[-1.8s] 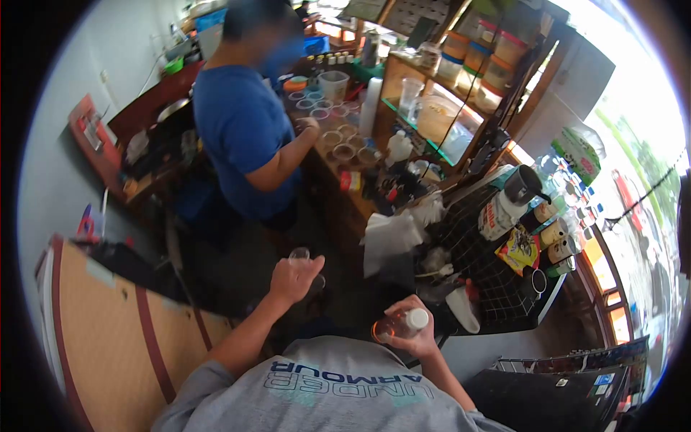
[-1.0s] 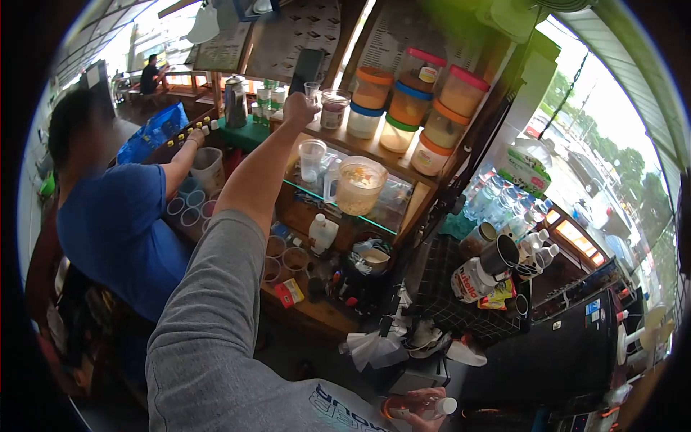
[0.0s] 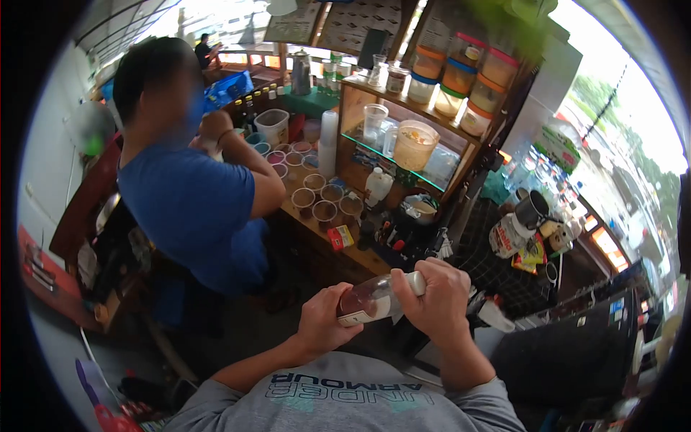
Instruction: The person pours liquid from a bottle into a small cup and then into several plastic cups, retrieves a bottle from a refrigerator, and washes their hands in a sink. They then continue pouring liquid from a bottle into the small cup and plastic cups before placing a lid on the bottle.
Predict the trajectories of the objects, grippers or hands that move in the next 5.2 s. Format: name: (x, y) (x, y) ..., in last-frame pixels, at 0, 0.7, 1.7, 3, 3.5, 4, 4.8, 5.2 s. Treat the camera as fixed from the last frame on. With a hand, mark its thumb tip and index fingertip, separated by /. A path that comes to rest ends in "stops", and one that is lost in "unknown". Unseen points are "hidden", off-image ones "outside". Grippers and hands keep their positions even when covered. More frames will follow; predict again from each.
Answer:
glass syrup bottle with white label: (373, 300) (309, 270) (341, 267) (286, 220) (275, 218) (269, 225) (293, 236) (297, 233)
white bottle cap: (415, 283) (345, 255) hidden hidden (431, 110) stops
small clear measuring cup (jigger): (378, 71) (378, 71) (378, 71) (378, 71) (378, 68) (367, 59) (343, 264) (338, 236)
left hand: (360, 320)/(354, 284) (295, 305)/(320, 269) (319, 292)/(337, 262) (286, 248)/(292, 222) (283, 241)/(283, 218) (276, 246)/(277, 225) (292, 260)/(296, 228) (291, 253)/(294, 217)
right hand: (394, 273)/(422, 287) (320, 244)/(354, 253) (387, 247)/(391, 244) (427, 107)/(434, 106) (363, 69)/(379, 73) (357, 62)/(366, 62) (334, 263)/(338, 256) (331, 240)/(335, 228)

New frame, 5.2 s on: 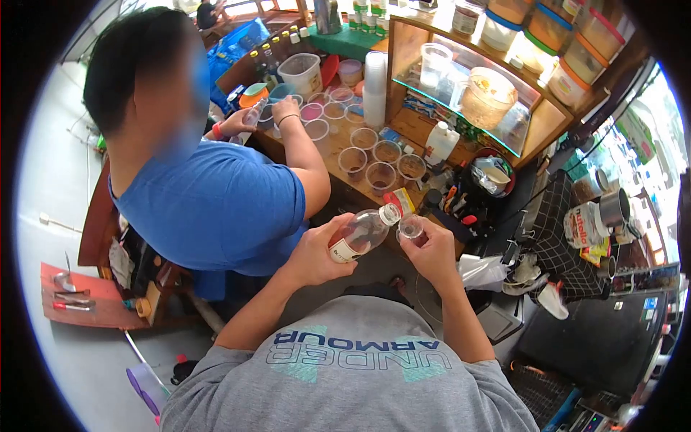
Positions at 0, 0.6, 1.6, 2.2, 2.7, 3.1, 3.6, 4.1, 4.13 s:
glass syrup bottle with white label: (360, 234) (372, 221) (386, 209) (383, 208) (380, 208) (379, 208) (382, 207) stops
small clear measuring cup (jigger): (410, 229) (416, 206) (426, 201) (423, 200) (421, 200) (420, 200) (421, 200) (425, 199) (426, 198)
left hand: (354, 261)/(354, 212) (360, 245)/(364, 199) (367, 228)/(379, 187) (363, 226)/(375, 184) stops
right hand: (403, 236)/(406, 219) (410, 215)/(413, 206) (421, 211)/(423, 202) (417, 211)/(417, 191) (414, 212)/(414, 191) (414, 212)/(415, 190) (415, 212)/(417, 189) (420, 209)/(422, 187) (420, 209)/(422, 186)

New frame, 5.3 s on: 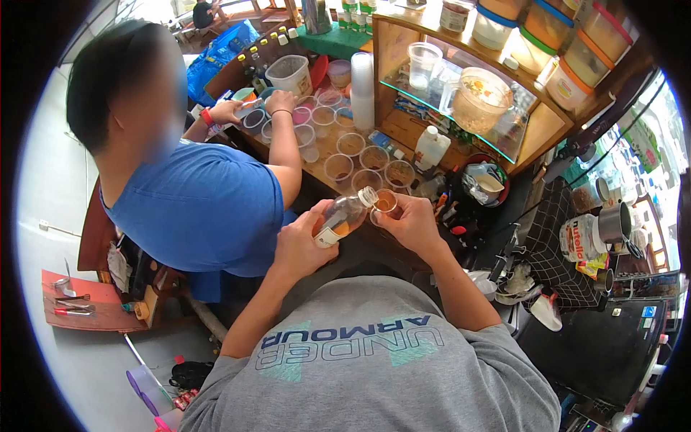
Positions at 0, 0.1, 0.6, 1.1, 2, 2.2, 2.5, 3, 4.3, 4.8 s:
glass syrup bottle with white label: (342, 218) (335, 212) (316, 210) (311, 215) (301, 220) (300, 220) (302, 221) (302, 217) (319, 194) (337, 216)
small clear measuring cup (jigger): (383, 204) (378, 198) (373, 141) (365, 108) (356, 119) (354, 120) (352, 119) (346, 118) (363, 169) (380, 203)
left hand: (333, 241)/(331, 199) (332, 238)/(325, 195) (329, 228)/(310, 189) (325, 226)/(303, 194) (317, 229)/(293, 200) (315, 230)/(291, 200) (316, 230)/(292, 202) (317, 225)/(292, 196) (312, 222)/(305, 169) (318, 236)/(329, 191)
right hand: (377, 212)/(377, 197) (370, 207)/(371, 193) (365, 145)/(368, 142) (356, 112)/(360, 110) (350, 120)/(360, 115) (354, 120)/(362, 116) (352, 123)/(361, 116) (346, 116)/(348, 112) (353, 174)/(358, 163) (375, 207)/(377, 192)

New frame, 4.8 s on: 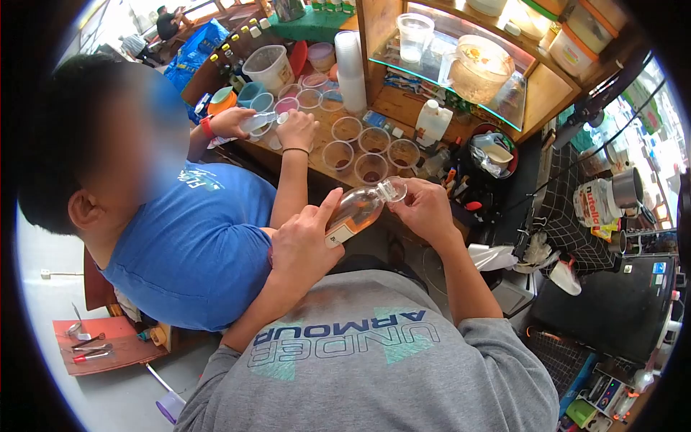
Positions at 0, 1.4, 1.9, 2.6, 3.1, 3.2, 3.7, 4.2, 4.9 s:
glass syrup bottle with white label: (352, 214) (362, 215) (345, 199) (298, 203) (283, 224) (282, 224) (288, 224) (291, 224) (285, 233)
small clear measuring cup (jigger): (395, 191) (403, 193) (383, 174) (342, 88) (320, 73) (319, 71) (323, 68) (320, 67) (296, 76)
left hand: (334, 239)/(339, 187) (337, 243)/(346, 189) (334, 228)/(326, 177) (317, 214)/(279, 186) (304, 227)/(267, 209) (303, 227)/(266, 209) (307, 226)/(273, 207) (312, 227)/(278, 208) (307, 232)/(273, 216)
right hand: (390, 197)/(389, 179) (395, 200)/(399, 186) (374, 182)/(377, 170) (332, 94)/(337, 94) (312, 80)/(322, 81) (310, 78)/(320, 79) (313, 74)/(321, 75) (311, 74)/(318, 73) (297, 79)/(298, 74)

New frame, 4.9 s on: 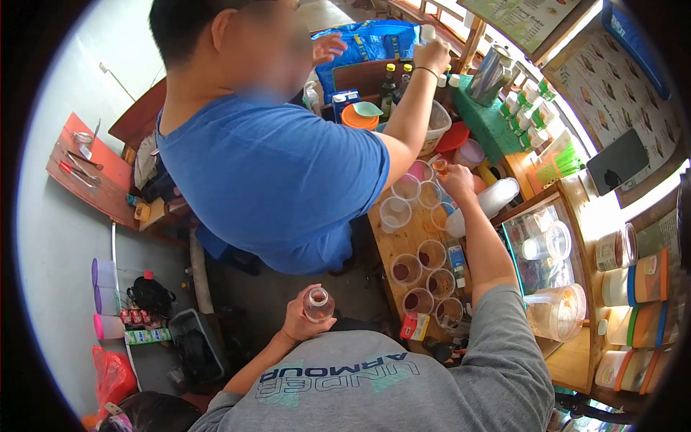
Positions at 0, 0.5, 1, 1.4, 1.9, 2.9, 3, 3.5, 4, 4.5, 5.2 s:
glass syrup bottle with white label: (317, 305) (313, 309) (311, 315) (321, 318) (351, 299) (466, 274) (471, 274) (488, 289) (487, 333) (486, 339) (486, 349)
small clear measuring cup (jigger): (439, 167) (433, 165) (424, 163) (445, 170) (481, 183) (504, 309) (508, 312) (523, 350) (507, 389) (505, 394) (500, 402)
clear plastic cup: (429, 195) (429, 195) (429, 195) (429, 195) (429, 195) (429, 195) (429, 195) (429, 195) (429, 195) (434, 194) (443, 193)
left hand: (334, 319)/(320, 283) (329, 322)/(314, 292) (325, 326)/(311, 295) (335, 330)/(319, 294) (362, 319)/(356, 274) (450, 291)/(471, 256) (454, 289)/(479, 256) (454, 226)/(464, 217) (445, 227)/(443, 228) (443, 206)/(446, 206) (437, 195)/(437, 194)
right hand: (438, 171)/(442, 166) (440, 164)/(440, 163) (430, 159)/(431, 160) (427, 159)/(431, 159) (467, 186)/(468, 183) (466, 281)/(482, 298) (472, 280)/(486, 298) (495, 308)/(507, 330) (490, 349)/(497, 369) (489, 354)/(494, 375) (487, 364)/(492, 383)

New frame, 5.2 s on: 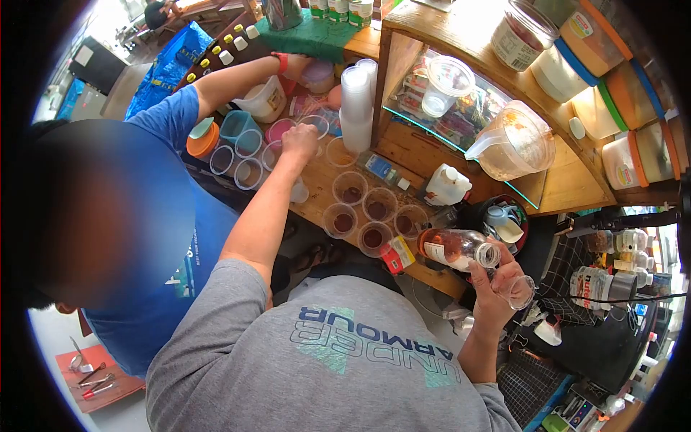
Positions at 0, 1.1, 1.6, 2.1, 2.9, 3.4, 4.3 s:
glass syrup bottle with white label: (456, 248) (439, 232) (414, 214) (403, 212) (408, 225) (415, 232) (430, 246)
small clear measuring cup (jigger): (517, 292) (513, 278) (493, 262) (485, 259) (476, 279) (493, 275) (508, 278)
clear plastic cup: (313, 129) (307, 156) (306, 131) (314, 142) stops
clear plastic cup: (322, 120) (322, 120) (322, 120) (322, 120) (327, 99) (294, 121) (308, 180)
left hand: (309, 136)/(309, 135) (307, 172)/(305, 171) (302, 141)/(302, 143) (310, 152)/(310, 153) (318, 103)/(318, 103) (297, 141)/(292, 141) (309, 191)/(308, 193)
right hand: (470, 262)/(492, 278) (456, 247)/(484, 264) (433, 230)/(460, 245) (422, 229)/(451, 241) (422, 242)/(444, 255) (433, 247)/(460, 262) (447, 257)/(477, 268)

